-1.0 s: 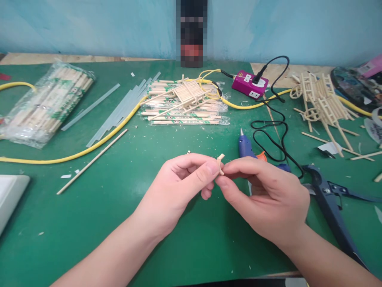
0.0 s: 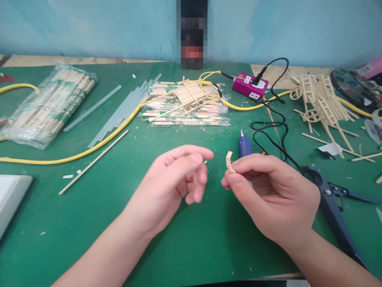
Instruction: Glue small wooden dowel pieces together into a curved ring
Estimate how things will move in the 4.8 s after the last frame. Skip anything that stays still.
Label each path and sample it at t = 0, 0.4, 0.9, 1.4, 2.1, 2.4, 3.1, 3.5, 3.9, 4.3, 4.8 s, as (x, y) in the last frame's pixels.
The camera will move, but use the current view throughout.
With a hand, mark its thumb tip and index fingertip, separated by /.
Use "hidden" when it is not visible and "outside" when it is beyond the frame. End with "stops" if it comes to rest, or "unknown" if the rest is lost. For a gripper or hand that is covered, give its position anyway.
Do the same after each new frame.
curved arc of glued dowel pieces: (229, 162) (222, 167) (218, 166) (224, 172) (225, 175) (225, 175) (225, 175) (226, 175) (225, 175) (225, 175) (225, 179)
left hand: (207, 154)/(215, 156) (217, 164)/(216, 157) (222, 168)/(215, 163) (228, 179)/(222, 173) (234, 191)/(222, 177) (233, 190)/(224, 177) (234, 189)/(227, 176) (233, 190)/(229, 176) (232, 191)/(229, 177) (232, 191)/(227, 176) (222, 177)/(231, 177)
right hand: (228, 177)/(231, 175) (223, 180)/(226, 181) (221, 181)/(223, 181) (230, 175)/(226, 166) stops

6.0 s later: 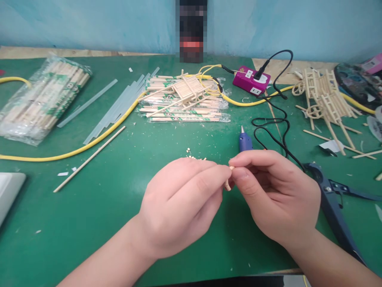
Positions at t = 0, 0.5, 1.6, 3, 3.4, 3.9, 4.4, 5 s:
curved arc of glued dowel pieces: (229, 178) (229, 175) (223, 175) (221, 180) (220, 178) (211, 158) (215, 162) (205, 151)
left hand: (217, 183)/(248, 184) (210, 184)/(243, 182) (230, 186)/(224, 180) (234, 176)/(231, 184) (233, 180)/(231, 180) (214, 152)/(212, 158) (218, 155)/(216, 158) (207, 146)/(203, 150)
right hand: (233, 171)/(231, 167) (231, 172)/(230, 166) (227, 180)/(221, 178) (226, 174)/(222, 170) (225, 171)/(220, 170) (220, 171)/(221, 164) (220, 168)/(217, 170) (271, 177)/(259, 152)

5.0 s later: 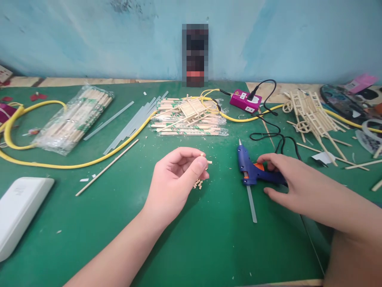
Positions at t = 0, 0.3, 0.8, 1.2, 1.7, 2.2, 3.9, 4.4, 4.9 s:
curved arc of glued dowel pieces: (206, 159) (208, 160) (212, 166) (214, 169) (215, 170) (216, 170) (216, 170) (187, 147) (176, 142)
blue hot glue gun: (253, 170) (257, 164) (287, 179) (282, 186) (282, 184) (281, 184) (283, 185) (278, 161) (236, 159)
left hand: (207, 156)/(205, 159) (209, 158)/(207, 160) (211, 168)/(214, 168) (212, 174)/(217, 169) (213, 174)/(219, 170) (212, 175)/(218, 171) (213, 174)/(222, 172) (186, 151)/(188, 149) (178, 141)/(177, 141)
right hand: (268, 185)/(256, 163) (265, 174)/(255, 158) (259, 182)/(252, 185) (253, 185)/(250, 194) (259, 183)/(255, 198) (261, 183)/(259, 198) (260, 181)/(262, 199) (261, 167)/(257, 158) (244, 165)/(233, 158)

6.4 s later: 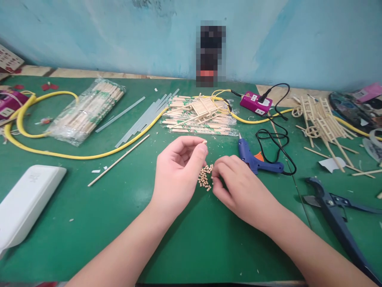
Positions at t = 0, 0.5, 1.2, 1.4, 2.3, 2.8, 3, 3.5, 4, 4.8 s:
curved arc of glued dowel pieces: (204, 143) (232, 170) (234, 168) (233, 172) (236, 178) (234, 179) (234, 180) (235, 182) (235, 182) (236, 178)
small wooden dowel piece: hidden (237, 174) (243, 174) (246, 175) (243, 179) stops
left hand: (209, 144)/(207, 146) (233, 172)/(234, 173) (237, 171)/(238, 169) (234, 173)/(236, 174) (235, 181)/(239, 181) (234, 183)/(239, 182) (235, 183)/(240, 181) (235, 185)/(242, 184) (235, 186)/(242, 185) (235, 183)/(241, 180)
right hand: (218, 176)/(216, 182) (237, 175)/(240, 178) (235, 182)/(239, 179) (241, 177)/(246, 178) (239, 183)/(246, 181) (241, 185)/(246, 181) (242, 186)/(246, 182) (243, 187)/(248, 185) (244, 188)/(249, 186) (243, 188)/(246, 182)

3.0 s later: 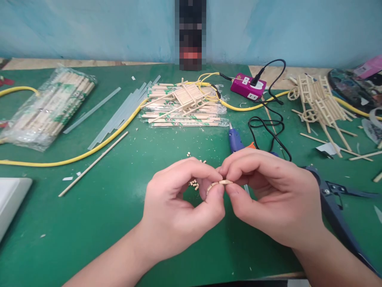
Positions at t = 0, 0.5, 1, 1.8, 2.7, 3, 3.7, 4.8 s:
curved arc of glued dowel pieces: (217, 183) (218, 185) (219, 185) (219, 181) (220, 182) (220, 183) (221, 181) (206, 159)
small wooden dowel piece: (229, 182) (231, 184) (231, 185) (231, 182) (231, 182) (231, 183) (231, 181) (213, 168)
left hand: (219, 187)/(224, 185) (219, 189)/(226, 189) (220, 189)/(226, 189) (219, 186)/(224, 184) (220, 187)/(227, 187) (219, 188)/(227, 188) (219, 186)/(226, 184) (210, 159)/(208, 160)
right hand: (227, 189)/(229, 187) (229, 190)/(232, 190) (230, 191)/(234, 191) (229, 191)/(230, 187) (229, 190)/(229, 189) (228, 190)/(230, 190) (230, 188)/(229, 184) (220, 177)/(221, 172)

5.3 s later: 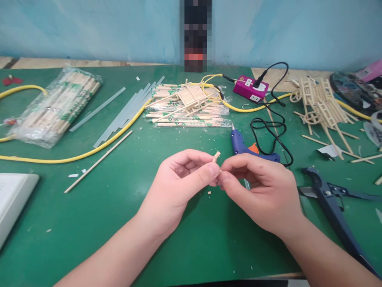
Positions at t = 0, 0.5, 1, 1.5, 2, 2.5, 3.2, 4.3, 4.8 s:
curved arc of glued dowel pieces: (216, 160) (222, 169) (226, 173) (224, 179) (226, 181) (224, 180) (224, 179) (224, 180) (228, 181)
left hand: (226, 166)/(218, 165) (225, 170)/(222, 173) (228, 176)/(225, 178) (228, 180)/(228, 182) (227, 183)/(228, 184) (226, 184)/(229, 183) (227, 185)/(231, 178) (226, 186)/(237, 182) (224, 187)/(238, 189)
right hand: (220, 174)/(221, 179) (232, 169)/(228, 158) (231, 175)/(227, 171) (230, 179)/(228, 179) (229, 181)/(227, 181) (230, 179)/(228, 178) (233, 182)/(231, 179) (231, 182)/(229, 181) (232, 183)/(229, 184)

